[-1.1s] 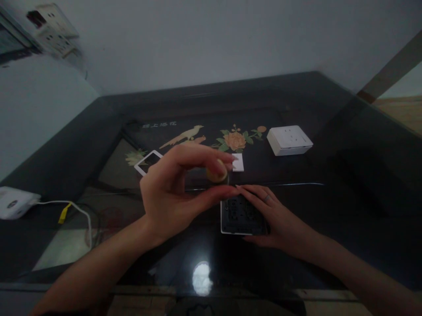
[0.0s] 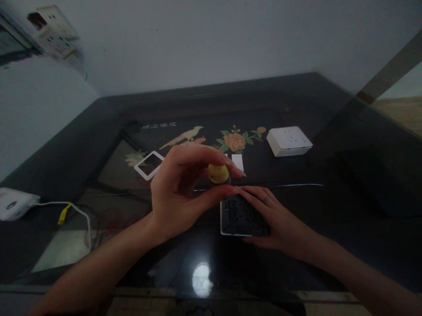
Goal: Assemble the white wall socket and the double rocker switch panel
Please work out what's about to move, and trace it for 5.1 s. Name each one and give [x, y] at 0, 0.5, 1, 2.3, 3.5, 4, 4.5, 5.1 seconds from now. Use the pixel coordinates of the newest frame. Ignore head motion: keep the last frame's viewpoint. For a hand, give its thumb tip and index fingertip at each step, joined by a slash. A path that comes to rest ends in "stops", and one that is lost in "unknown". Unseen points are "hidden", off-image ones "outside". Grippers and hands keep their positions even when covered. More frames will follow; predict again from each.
yellow and black screwdriver: [219, 176] [228, 183] [234, 175] [227, 178] [231, 183] [226, 182] [224, 189] [223, 180]
left hand: [242, 193]/[231, 168] [246, 205]/[238, 169] [237, 188]/[243, 160] [237, 187]/[251, 168] [240, 196]/[251, 175] [234, 190]/[252, 172] [243, 197]/[249, 184] [223, 184]/[244, 162]

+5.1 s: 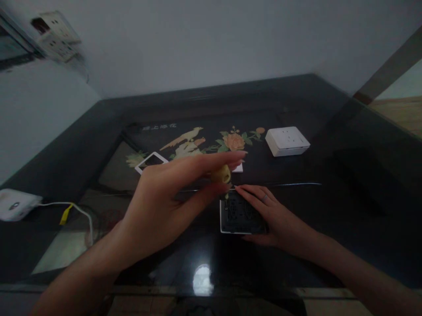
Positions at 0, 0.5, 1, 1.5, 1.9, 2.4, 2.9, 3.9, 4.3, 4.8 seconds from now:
yellow and black screwdriver: [222, 178] [203, 159] [193, 160] [200, 169] stops
white rocker button: [238, 167] [238, 167] [238, 167] [238, 167] [238, 167] [238, 167] [236, 165] [250, 191] [243, 191] [244, 194]
left hand: [221, 182]/[241, 161] [196, 145]/[194, 138] [190, 165]/[194, 158] [198, 174]/[203, 166] [200, 175]/[204, 165] [198, 171]/[202, 163] [232, 237]/[233, 182] [226, 225]/[226, 178] [226, 214]/[229, 189] [228, 215]/[244, 205]
right hand: [244, 233]/[233, 189] [245, 236]/[234, 190] [246, 235]/[233, 190] [239, 230]/[228, 189] [251, 191]/[244, 164] [238, 174]/[233, 155] [236, 174]/[230, 161] [251, 216]/[242, 188] [245, 214]/[237, 192] [242, 216]/[233, 189]

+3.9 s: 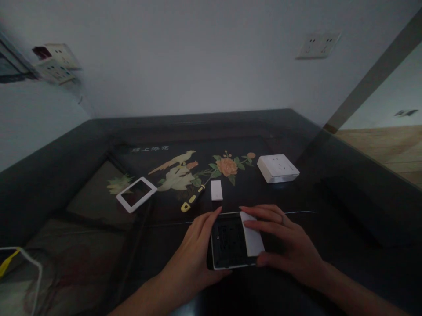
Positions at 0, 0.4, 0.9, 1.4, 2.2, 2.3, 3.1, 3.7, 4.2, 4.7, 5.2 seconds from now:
white rocker button: [252, 233] [243, 232] [243, 234] [243, 234] [243, 234] [244, 234] [243, 234] [244, 237] stops
left hand: [223, 270]/[222, 210] [222, 258]/[226, 225] [225, 259]/[244, 245] [229, 256]/[245, 244] [232, 257]/[245, 245] [232, 258]/[245, 245] [232, 260]/[245, 244] [235, 260]/[246, 244] [223, 265]/[230, 218] stops
right hand: [253, 263]/[242, 226] [246, 259]/[235, 229] [242, 261]/[231, 225] [242, 249]/[234, 216] [241, 251]/[230, 216] [240, 251]/[230, 216] [241, 253]/[231, 215] [241, 254]/[230, 219] [241, 251]/[233, 214] stops

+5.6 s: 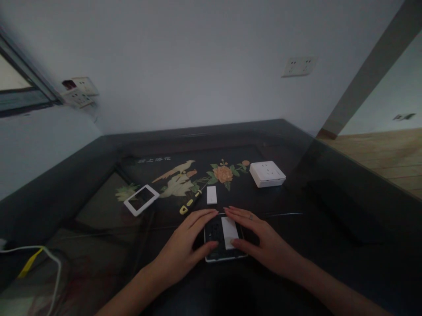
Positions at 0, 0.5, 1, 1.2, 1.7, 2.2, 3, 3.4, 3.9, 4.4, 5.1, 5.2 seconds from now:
white rocker button: [212, 195] [212, 195] [212, 196] [211, 195] [212, 230] [216, 232] stops
left hand: [213, 240]/[218, 214] [206, 201]/[209, 193] [211, 207]/[215, 191] [211, 204]/[214, 187] [210, 245]/[213, 220] [214, 245]/[217, 220] [214, 241]/[215, 217] [214, 238]/[215, 218] [214, 238]/[216, 217] [215, 238]/[216, 217] [214, 244]/[217, 217] [214, 244]/[217, 217]
right hand: [231, 241]/[223, 213] [237, 228]/[227, 214] [239, 228]/[229, 217] [239, 228]/[229, 218] [240, 228]/[229, 216] [239, 227]/[229, 216] [220, 242]/[217, 215] [221, 243]/[217, 216] [219, 246]/[216, 216] [220, 246]/[213, 216] [221, 240]/[213, 217] [221, 240]/[213, 217]

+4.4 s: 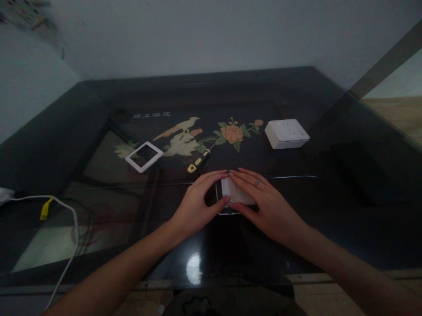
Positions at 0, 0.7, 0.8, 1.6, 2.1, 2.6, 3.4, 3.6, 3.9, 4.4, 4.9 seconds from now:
white square switch frame: [144, 156] [144, 156] [144, 156] [144, 156] [144, 156] [144, 156] [146, 155] [144, 156] [144, 151] [207, 156] [241, 190]
left hand: [228, 196]/[230, 176] [227, 200]/[231, 176] [227, 201]/[231, 177] [227, 202]/[231, 177] [228, 203]/[231, 177] [230, 206]/[233, 177] [146, 171]/[133, 151] [146, 171]/[135, 153] [143, 166]/[134, 148] [191, 179]/[194, 143] [222, 213]/[229, 172]
right hand: [233, 202]/[226, 175] [235, 198]/[226, 176] [235, 198]/[225, 177] [240, 193]/[230, 172] [242, 198]/[232, 174] [244, 196]/[235, 172] unknown

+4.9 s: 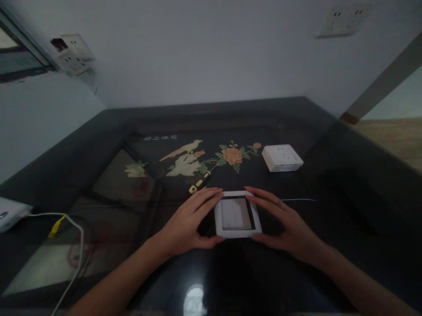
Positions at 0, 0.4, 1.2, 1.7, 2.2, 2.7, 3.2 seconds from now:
right hand: [253, 235]/[245, 199] [251, 236]/[243, 197] [249, 239]/[241, 199] [250, 245]/[242, 198] stops

